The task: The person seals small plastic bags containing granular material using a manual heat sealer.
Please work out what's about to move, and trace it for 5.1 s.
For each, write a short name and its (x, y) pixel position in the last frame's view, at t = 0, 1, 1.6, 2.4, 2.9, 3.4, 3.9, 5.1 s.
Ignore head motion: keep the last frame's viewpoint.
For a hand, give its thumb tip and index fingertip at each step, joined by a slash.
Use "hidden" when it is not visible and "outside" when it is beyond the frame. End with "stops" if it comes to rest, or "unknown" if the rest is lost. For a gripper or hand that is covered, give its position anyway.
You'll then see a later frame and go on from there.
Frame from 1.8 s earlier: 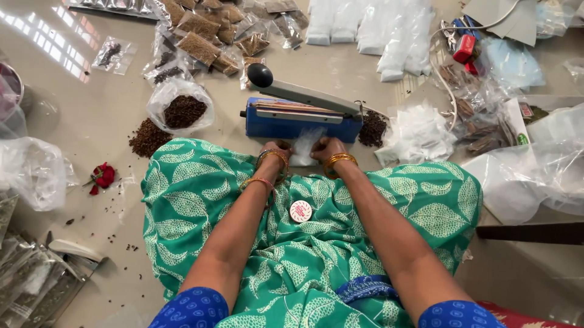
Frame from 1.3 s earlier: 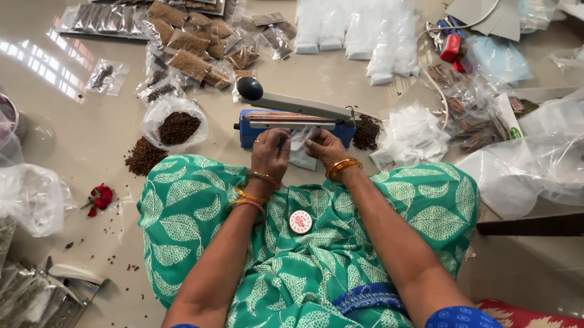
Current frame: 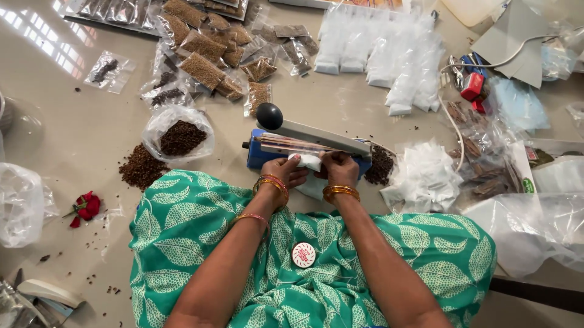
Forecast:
blue heat sealer's grey lever with black knob: (314, 135) (314, 135) (302, 138) (311, 145) stops
small clear bag of white granules: (308, 161) (301, 162) (314, 161) (305, 162) (311, 164) (319, 167) (408, 170) hidden
left hand: (298, 155)/(301, 161) (303, 160)/(305, 166) (281, 153)/(289, 153) (298, 158)/(303, 162) (287, 153)/(299, 164) (306, 169)/(308, 167) (303, 176)/(301, 174) (296, 165)/(295, 163)
right hand: (323, 152)/(325, 154) (297, 138)/(304, 126) (212, 118)/(232, 110) (303, 144)/(304, 127) (291, 172)/(298, 153) (339, 171)/(341, 176) (407, 176)/(412, 167) (323, 178)/(322, 177)

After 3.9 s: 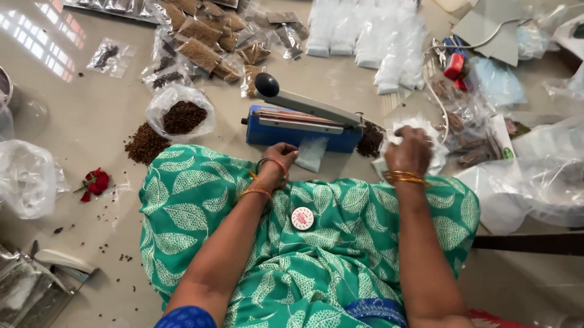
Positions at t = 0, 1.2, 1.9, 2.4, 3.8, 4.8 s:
small clear bag of white granules: (312, 152) (304, 149) (312, 145) (303, 148) (301, 141) (305, 138)
left hand: (298, 151)/(295, 150) (290, 139)/(289, 137) (302, 143)/(304, 142) (291, 136)/(295, 139) (298, 142)/(300, 146) (278, 135)/(287, 138)
right hand: (393, 143)/(398, 135) (316, 147)/(315, 148) (323, 143)/(323, 143) (312, 146)/(313, 146) (319, 121)/(323, 118) (214, 87)/(234, 86)

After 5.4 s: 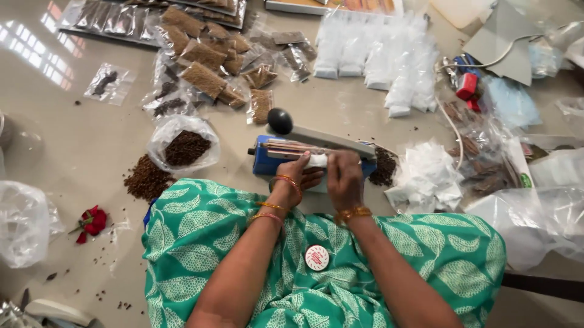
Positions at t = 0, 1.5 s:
small clear bag of white granules: (318, 161) (320, 184)
left hand: (308, 153)/(313, 160) (317, 191)/(316, 187)
right hand: (332, 157)/(331, 154) (325, 191)/(322, 190)

